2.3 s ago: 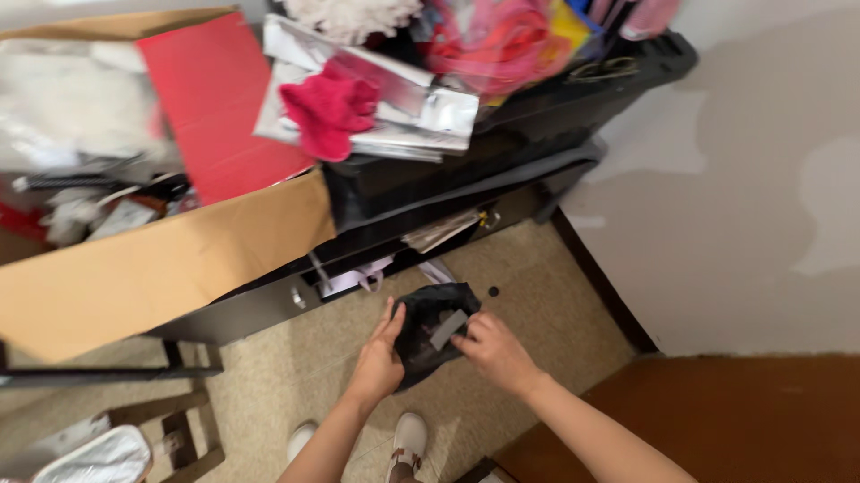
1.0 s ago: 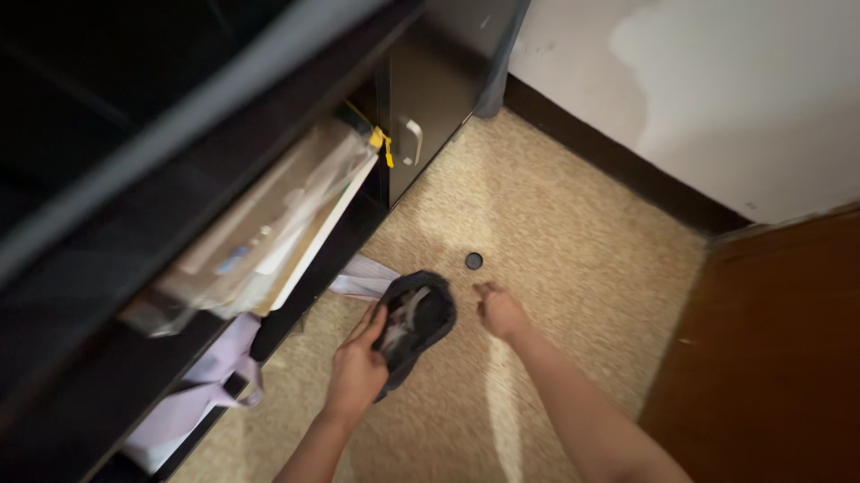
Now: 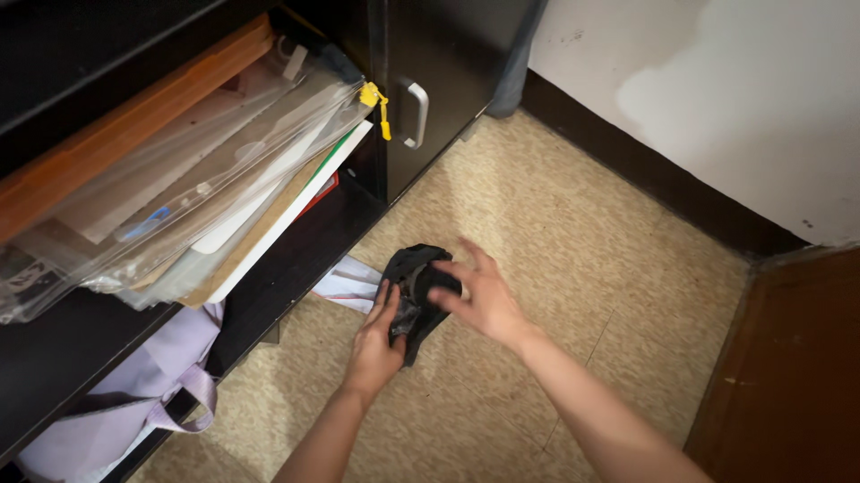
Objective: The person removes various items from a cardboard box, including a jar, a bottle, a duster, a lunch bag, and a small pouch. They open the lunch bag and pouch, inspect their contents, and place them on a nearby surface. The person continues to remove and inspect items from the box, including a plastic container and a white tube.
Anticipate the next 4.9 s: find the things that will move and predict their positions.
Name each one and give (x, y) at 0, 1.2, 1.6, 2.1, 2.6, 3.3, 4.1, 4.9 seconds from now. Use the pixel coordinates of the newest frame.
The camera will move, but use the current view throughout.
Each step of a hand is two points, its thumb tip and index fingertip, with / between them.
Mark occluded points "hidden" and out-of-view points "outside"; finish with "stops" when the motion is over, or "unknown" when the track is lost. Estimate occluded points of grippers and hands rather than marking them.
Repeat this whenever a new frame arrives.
small black fabric pouch: (418, 295) (372, 254) (387, 277) stops
left hand: (401, 339)/(395, 284) (364, 286)/(334, 275) outside/(333, 14) unknown
right hand: (437, 297)/(441, 264) (389, 182)/(392, 187) (373, 119)/(349, 139) unknown

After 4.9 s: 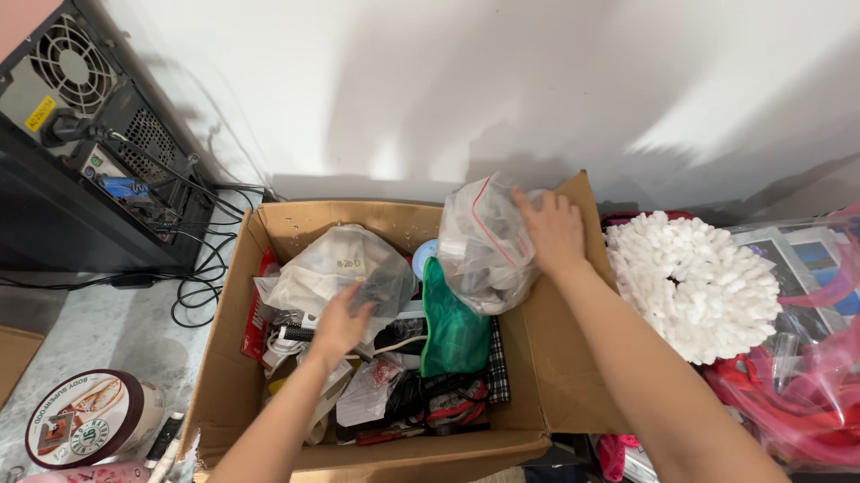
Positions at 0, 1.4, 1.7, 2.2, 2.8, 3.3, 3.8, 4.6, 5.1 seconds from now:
clear zip bag with red seal: (486, 246) (467, 308) (474, 332) (463, 342) stops
round light blue jar: (427, 258) (427, 258) (427, 258) (426, 248) (398, 230) (246, 348) (129, 389) (79, 397) (79, 397)
frosted pouch with black zipper: (343, 278) (343, 278) (343, 278) (343, 278) (343, 278) (343, 278) (343, 278) (343, 278) (406, 245)
left hand: (372, 303)/(360, 278) (495, 352)/(513, 350) (372, 290)/(376, 280) (343, 301)/(321, 273) (347, 310)/(331, 291) (216, 354)/(235, 339) (225, 439)/(235, 414) (306, 365)/(301, 353) (346, 349)/(349, 342)
right hand: (531, 232)/(522, 194) (444, 266)/(443, 244) (478, 292)/(478, 286) (442, 244)/(452, 237) (399, 239)/(413, 208) (258, 324)/(261, 309) (142, 374)/(167, 352) (383, 310)/(389, 308) (468, 213)/(468, 208)

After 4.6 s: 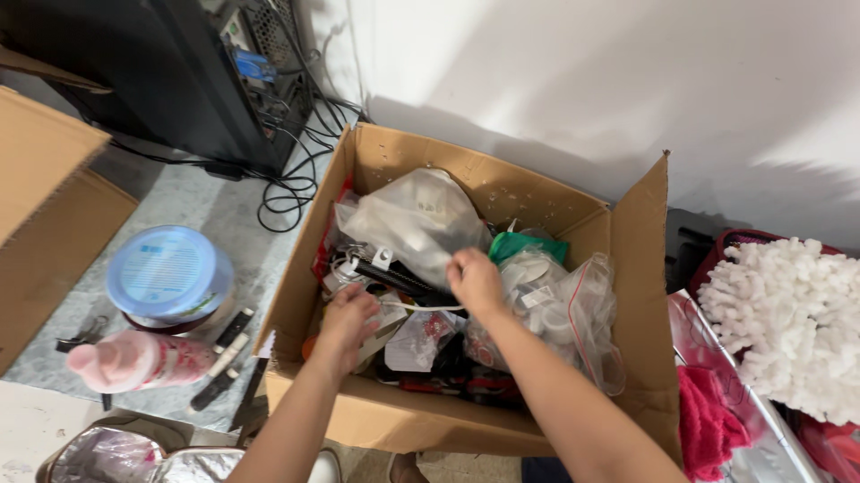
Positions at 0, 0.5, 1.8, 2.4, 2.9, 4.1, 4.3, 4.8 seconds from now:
frosted pouch with black zipper: (417, 224) (492, 204) (468, 222) (468, 222) (468, 222) (501, 207) (491, 205) (509, 196)
long slim white case: hidden (438, 267) (463, 204) (374, 178) (210, 190) (195, 172) stops
white plastic bottle with translucent cap: hidden (380, 239) (380, 239) (380, 239) (380, 239) (375, 237) (377, 235) (375, 216)
left hand: (368, 297)/(361, 285) (403, 293)/(406, 287) (438, 286)/(420, 258) (324, 242)/(301, 205) (276, 258)/(264, 236) (377, 249)/(359, 205) (388, 252)/(373, 203) (381, 232)/(349, 193)
right hand: (450, 264)/(455, 264) (566, 187)/(563, 182) (455, 189)/(460, 179) (466, 147)/(455, 150) (280, 209)/(280, 194) (459, 212)/(467, 188) (452, 221)/(460, 185) (435, 238)/(442, 210)

